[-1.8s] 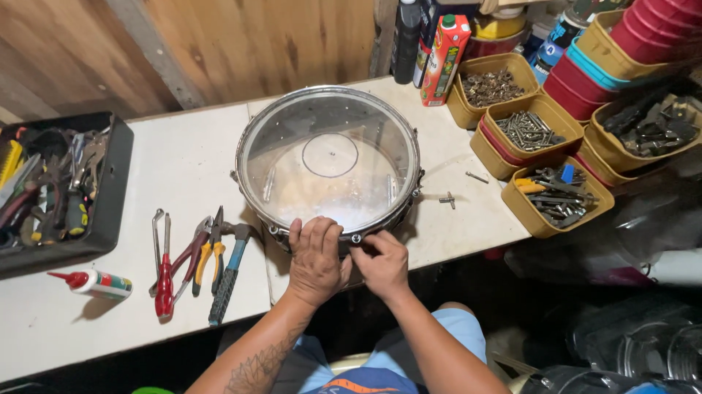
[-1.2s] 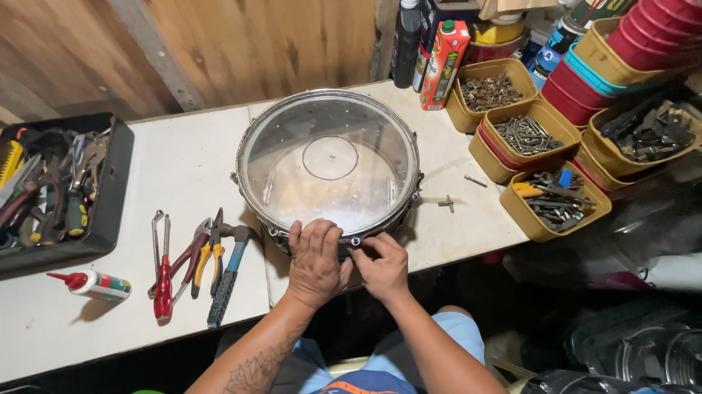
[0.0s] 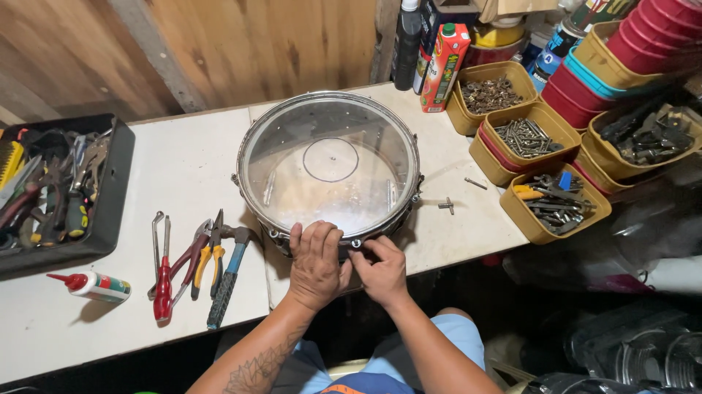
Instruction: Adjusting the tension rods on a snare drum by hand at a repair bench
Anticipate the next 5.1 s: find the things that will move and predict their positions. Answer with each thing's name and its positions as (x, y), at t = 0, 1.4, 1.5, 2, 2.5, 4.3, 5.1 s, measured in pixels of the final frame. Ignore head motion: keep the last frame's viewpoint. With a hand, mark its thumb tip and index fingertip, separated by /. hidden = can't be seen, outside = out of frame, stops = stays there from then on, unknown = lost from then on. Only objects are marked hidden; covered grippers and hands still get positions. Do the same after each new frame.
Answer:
snare drum with clear head: (328, 167) (327, 169) (327, 168) (328, 170) (328, 168) (327, 153) (330, 178)
left hand: (347, 258)/(342, 233) (347, 259)/(342, 233) (345, 260)/(341, 234) (348, 260)/(340, 236) (347, 258)/(341, 232) (385, 246)/(366, 207) (338, 259)/(332, 238)
right hand: (352, 251)/(356, 249) (351, 251)/(360, 249) (350, 251)/(359, 247) (354, 250)/(356, 251) (350, 244)/(357, 251) outside (471, 191)/(468, 194)

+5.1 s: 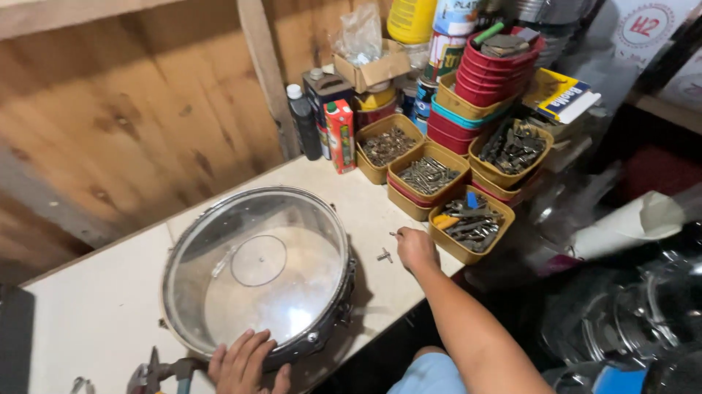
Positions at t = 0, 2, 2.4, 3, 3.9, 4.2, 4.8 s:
metal T-shaped drum key: (385, 256) (385, 256) (385, 256) (384, 259) (357, 247) (355, 249) (348, 252)
right hand: (399, 235)/(399, 238) (422, 214)/(432, 187) (422, 210)/(437, 174) (383, 262)/(387, 252) (360, 251)/(359, 246) (357, 252)/(357, 248) (349, 245)/(349, 253)

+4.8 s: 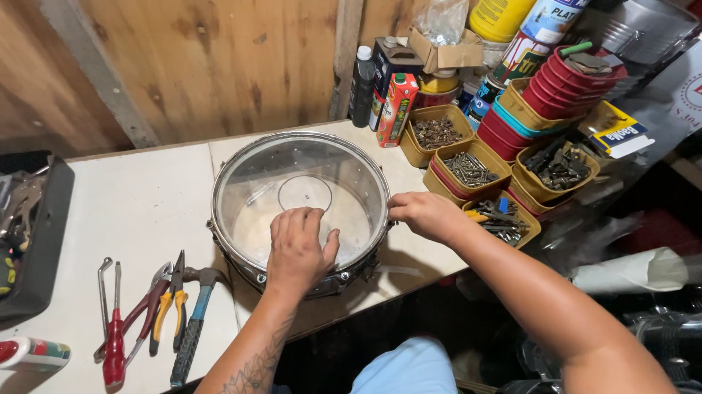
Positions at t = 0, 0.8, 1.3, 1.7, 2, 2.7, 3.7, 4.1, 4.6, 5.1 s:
snare drum with clear head: (301, 209) (302, 209) (302, 208) (303, 208) (303, 209) (302, 210) (323, 216) (324, 216) (319, 210) (317, 207)
metal T-shaped drum key: (395, 218) (395, 217) (396, 220) (394, 218) (397, 219) (392, 219) (415, 201) (419, 229) (403, 231) (401, 230)
left hand: (335, 233)/(321, 214) (335, 232)/(321, 213) (333, 232)/(320, 214) (335, 232)/(321, 214) (334, 232)/(321, 214) (334, 232)/(320, 214) (342, 297)/(336, 283) (300, 272)/(286, 282) (314, 231)/(301, 238) (348, 234)/(336, 235)
right hand: (400, 212)/(397, 218) (391, 205)/(403, 223) (397, 229)/(397, 211) (388, 209)/(404, 233) (402, 227)/(394, 212) (387, 209)/(400, 222) (420, 203)/(414, 194) (433, 229)/(418, 225) (413, 231)/(400, 235) (415, 237)/(402, 238)

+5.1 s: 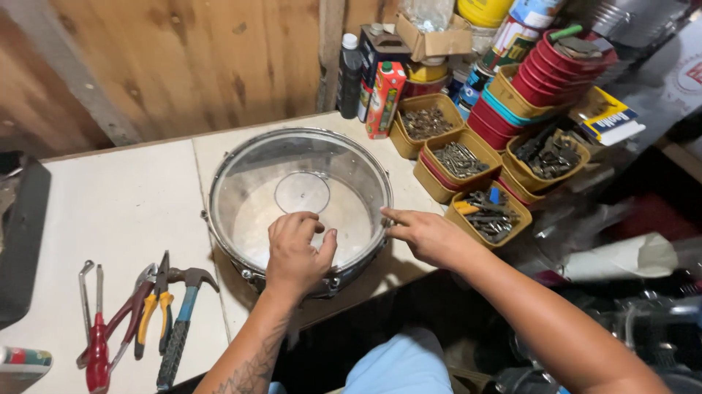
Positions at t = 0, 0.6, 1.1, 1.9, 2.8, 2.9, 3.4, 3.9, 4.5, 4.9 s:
snare drum with clear head: (299, 206) (299, 207) (299, 208) (299, 209) (302, 213) (301, 213) (305, 218) (305, 226) stops
metal T-shaped drum key: (388, 227) (388, 223) (393, 229) (393, 228) (397, 203) (407, 195) (407, 187) (398, 240) (387, 254) (386, 261)
left hand: (333, 232)/(321, 234) (331, 231)/(319, 232) (330, 231)/(318, 233) (331, 232)/(318, 233) (378, 286)/(365, 254) (386, 301)/(366, 259) (378, 308)/(356, 275) (281, 272)/(269, 280) (374, 271)/(356, 253) (374, 273)/(353, 254)
right hand: (402, 233)/(389, 235) (384, 210)/(403, 233) (399, 241)/(392, 220) (402, 240)/(386, 217) (396, 198)/(402, 207) (405, 192)/(404, 190) (409, 189)/(402, 180) (405, 239)/(393, 239) (403, 252)/(388, 262) (414, 266)/(380, 256)

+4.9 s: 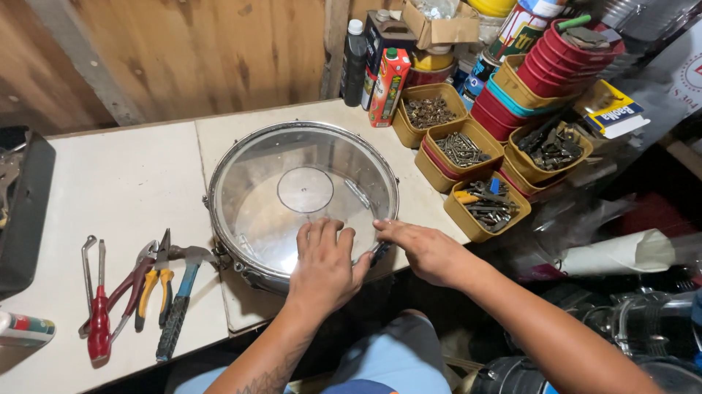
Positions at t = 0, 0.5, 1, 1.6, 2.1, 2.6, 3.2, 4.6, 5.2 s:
snare drum with clear head: (304, 204) (303, 203) (302, 203) (302, 203) (304, 206) (303, 207) (302, 205) (314, 184) (311, 186)
metal T-shaped drum key: (383, 243) (394, 234) (396, 237) (394, 240) (398, 237) (397, 239) (389, 233) (393, 211) (392, 215)
left hand: (371, 254)/(351, 235) (372, 260)/(348, 266) (371, 258)/(349, 265) (370, 260)/(349, 267) (369, 261)/(348, 268) (367, 263)/(349, 267) (368, 262)/(352, 268) (367, 244)/(357, 239) (366, 250)/(352, 246)
right hand: (410, 249)/(376, 238) (394, 252)/(391, 225) (399, 221)/(406, 222) (390, 250)/(403, 232) (388, 217)/(413, 235) (404, 249)/(386, 227) (379, 231)/(402, 237) (400, 212)/(393, 209) (388, 204)/(406, 217)

